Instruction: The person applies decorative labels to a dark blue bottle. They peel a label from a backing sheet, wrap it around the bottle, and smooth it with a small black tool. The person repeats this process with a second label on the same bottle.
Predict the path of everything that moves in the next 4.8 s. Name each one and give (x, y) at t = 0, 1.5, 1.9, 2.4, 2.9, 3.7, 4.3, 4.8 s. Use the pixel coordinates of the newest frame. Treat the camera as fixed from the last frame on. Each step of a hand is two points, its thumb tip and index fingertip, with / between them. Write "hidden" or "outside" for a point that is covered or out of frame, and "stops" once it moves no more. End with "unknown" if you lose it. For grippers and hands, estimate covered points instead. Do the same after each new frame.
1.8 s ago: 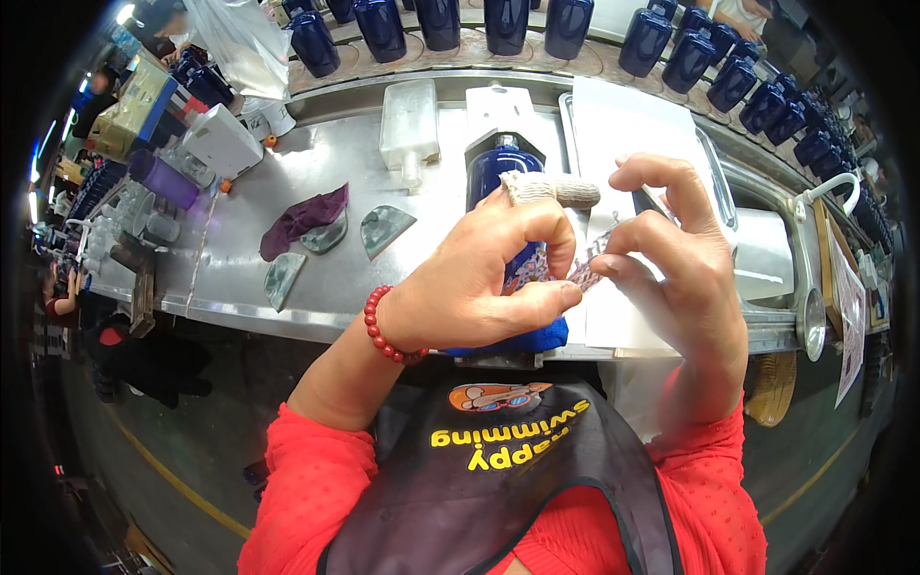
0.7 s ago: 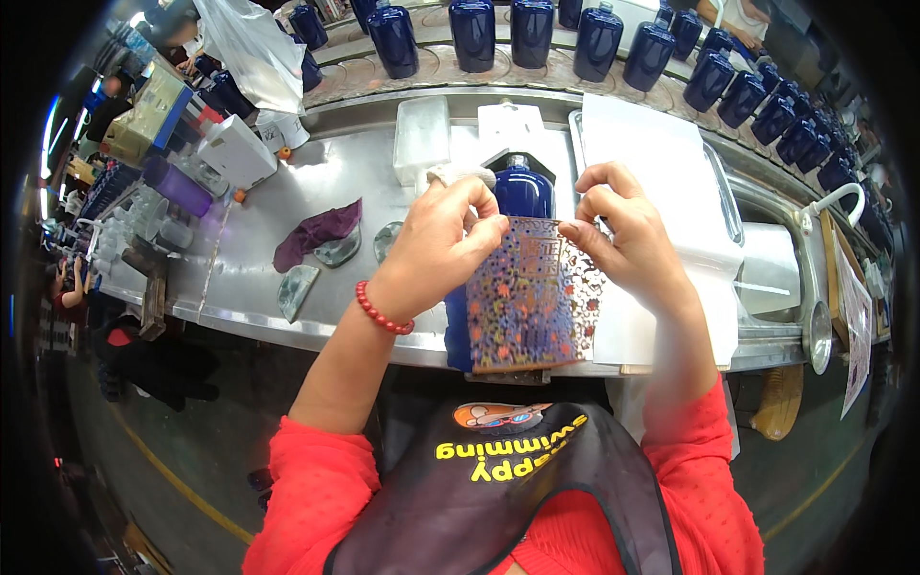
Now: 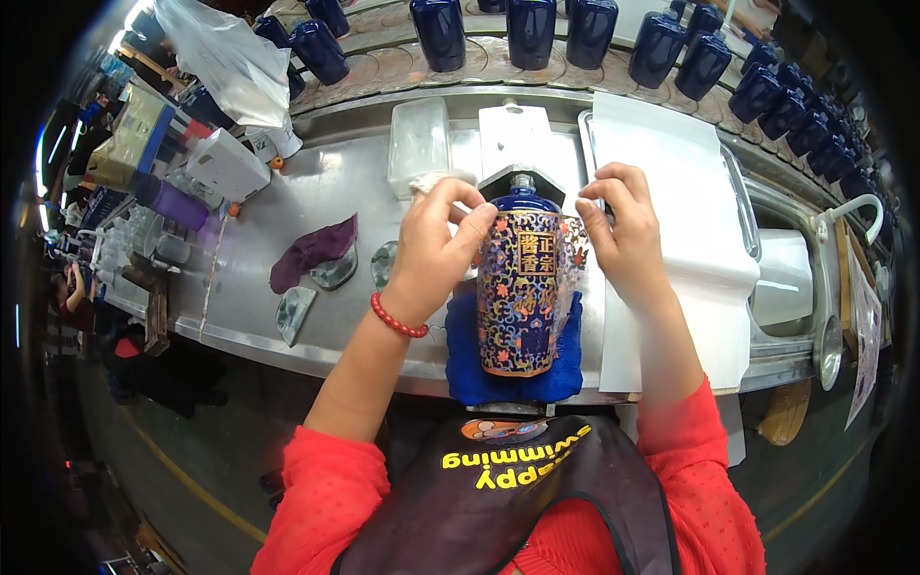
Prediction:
left hand: (490, 208)/(480, 206) (524, 373)/(474, 269) (515, 342)/(495, 247) (509, 343)/(487, 234) (519, 322)/(489, 219) (521, 322)/(483, 217) (513, 361)/(469, 277) (536, 365)/(476, 270)
right hand: (576, 209)/(586, 199) (545, 322)/(551, 239) (542, 326)/(550, 246) (544, 330)/(556, 245) (540, 318)/(554, 237) (539, 317)/(551, 234) (543, 372)/(567, 273) (559, 358)/(577, 276)

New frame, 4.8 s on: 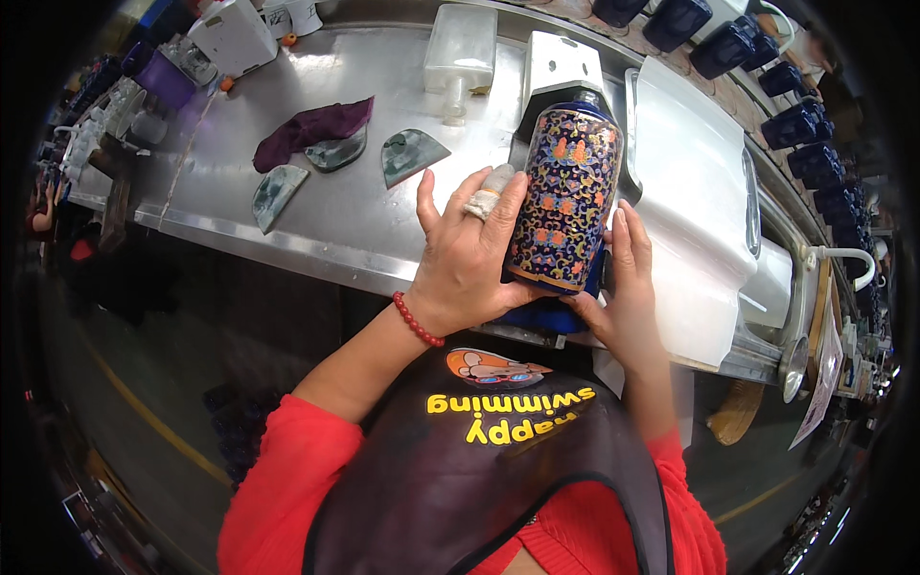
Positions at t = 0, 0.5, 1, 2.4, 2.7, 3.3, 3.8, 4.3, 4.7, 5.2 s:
small black scraper: hidden hidden hidden hidden hidden hidden hidden (635, 266) (619, 284) (608, 292)
left hand: (552, 292)/(521, 171) (555, 295)/(523, 169) (553, 295)/(520, 169) (541, 313)/(557, 260) (516, 311)/(539, 289) (549, 293)/(534, 195) (541, 297)/(510, 186) (537, 304)/(505, 178) (528, 295)/(498, 176) (529, 251)/(526, 165)
right hand: (569, 291)/(614, 210) (586, 272)/(622, 197) (580, 269)/(613, 182) (580, 274)/(616, 182) (579, 274)/(615, 183) (580, 278)/(617, 186) (588, 268)/(622, 180) (601, 276)/(639, 202) (575, 301)/(619, 226) (561, 317)/(587, 251)

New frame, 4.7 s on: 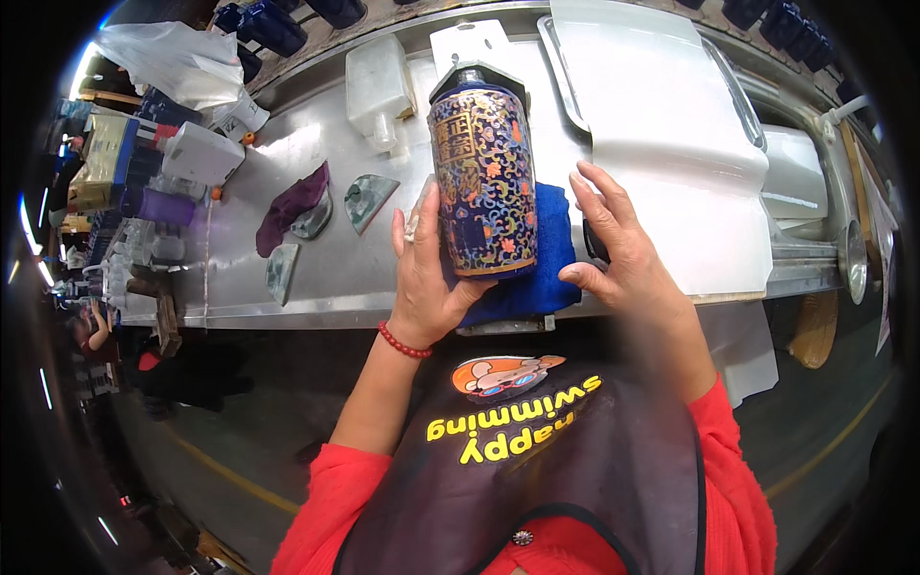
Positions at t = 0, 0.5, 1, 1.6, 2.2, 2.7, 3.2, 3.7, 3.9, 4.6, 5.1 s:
small black scraper: (594, 241) (582, 254) (569, 268) (575, 267) (573, 250) (567, 219) (559, 187) (550, 156) hidden hidden hidden
left hand: (499, 287)/(429, 188) (455, 250)/(440, 169) (486, 251)/(452, 163) (489, 267)/(454, 161) (491, 271)/(459, 164) (471, 185)/(431, 114) stops
right hand: (554, 276)/(568, 181) (540, 298)/(530, 224) (537, 325)/(517, 262) (544, 319)/(526, 261) (541, 305)/(519, 253) (512, 199)/(513, 123) (499, 193)/(504, 111) (501, 174)/(521, 98) (501, 182)/(518, 108) (496, 185)/(501, 105) (494, 187)/(507, 102)

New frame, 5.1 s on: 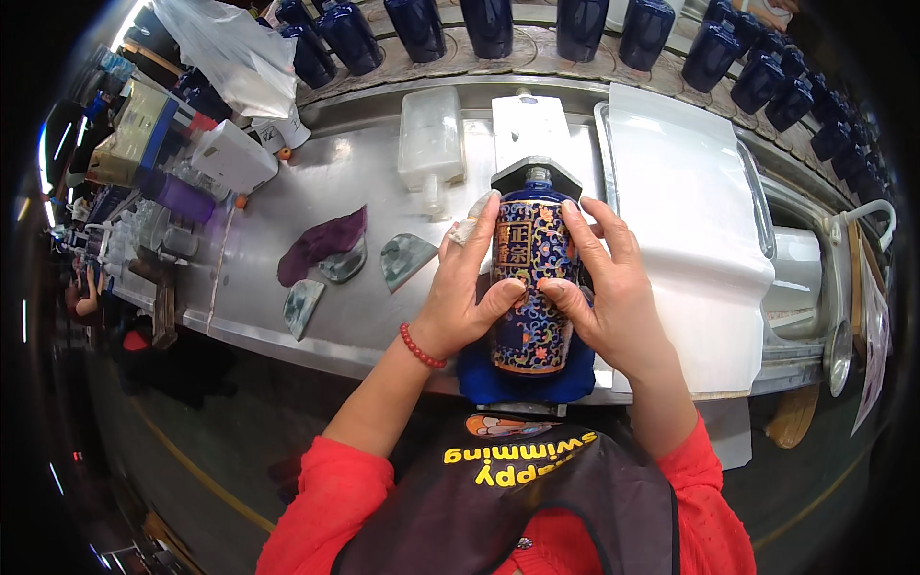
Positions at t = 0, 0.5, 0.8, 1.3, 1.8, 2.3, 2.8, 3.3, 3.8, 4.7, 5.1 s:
left hand: (523, 291)/(488, 199) (538, 370)/(519, 270) (531, 386)/(487, 262) (560, 322)/(539, 217) (561, 317)/(541, 214) (560, 320)/(542, 217) (561, 319)/(542, 215) (566, 284)/(547, 199) (561, 278)/(544, 206) (558, 272)/(541, 203) (566, 294)/(562, 203)
right hand: (540, 286)/(568, 207) (561, 299)/(597, 220) (553, 308)/(579, 231) (551, 307)/(571, 233) (549, 285)/(567, 211) (551, 278)/(567, 209) (554, 280)/(565, 208) (558, 279)/(568, 210) (563, 273)/(574, 209) (557, 276)/(565, 211) (568, 275)/(585, 208)

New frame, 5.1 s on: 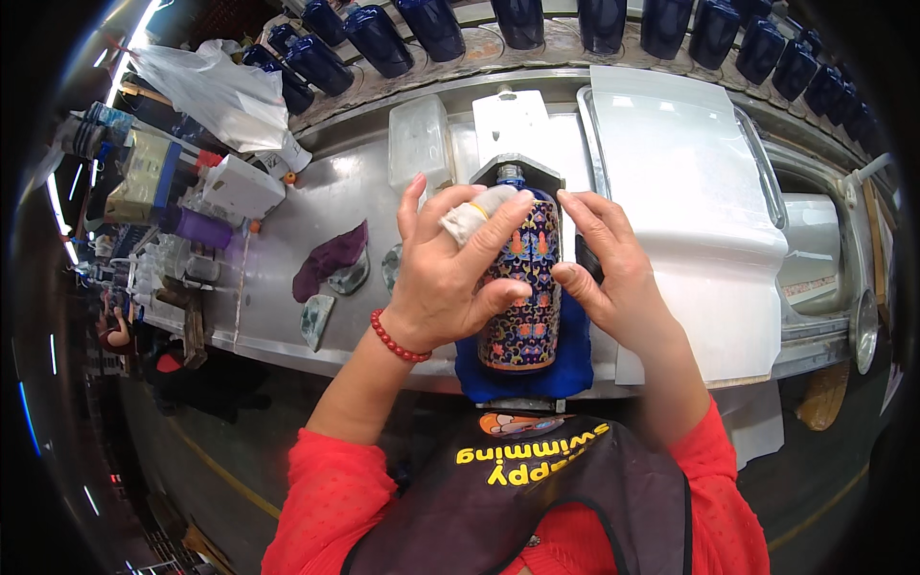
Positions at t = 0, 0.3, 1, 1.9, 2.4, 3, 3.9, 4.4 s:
small black scraper: (586, 259) (588, 267) (584, 272) (592, 260) (579, 262) (583, 257) (589, 251) (587, 284)
left hand: (539, 290)/(528, 199) (541, 280)/(545, 191) (504, 232)/(518, 204) (527, 236)/(542, 180) (519, 245)/(517, 202) (522, 246)/(511, 207) (501, 200)/(506, 188) (509, 200)/(498, 190)
right hand: (549, 270)/(561, 200) (555, 277)/(568, 213) (545, 282)/(551, 210) (554, 272)/(568, 203) (538, 270)/(541, 204) (541, 263)/(540, 200) (551, 260)/(562, 197) (556, 298)/(563, 236)

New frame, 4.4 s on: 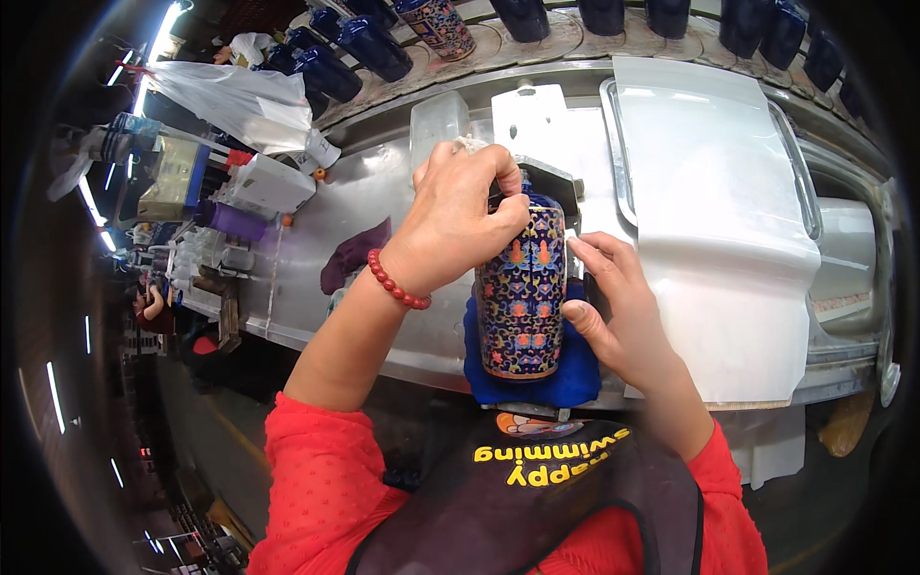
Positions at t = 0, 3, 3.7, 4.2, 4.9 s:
small black scraper: (595, 293) hidden (597, 293) (596, 293) (625, 282)
left hand: (515, 205)/(505, 194) (497, 239)/(533, 212) (495, 223)/(500, 200) (489, 227)/(502, 209) (492, 221)/(499, 201)

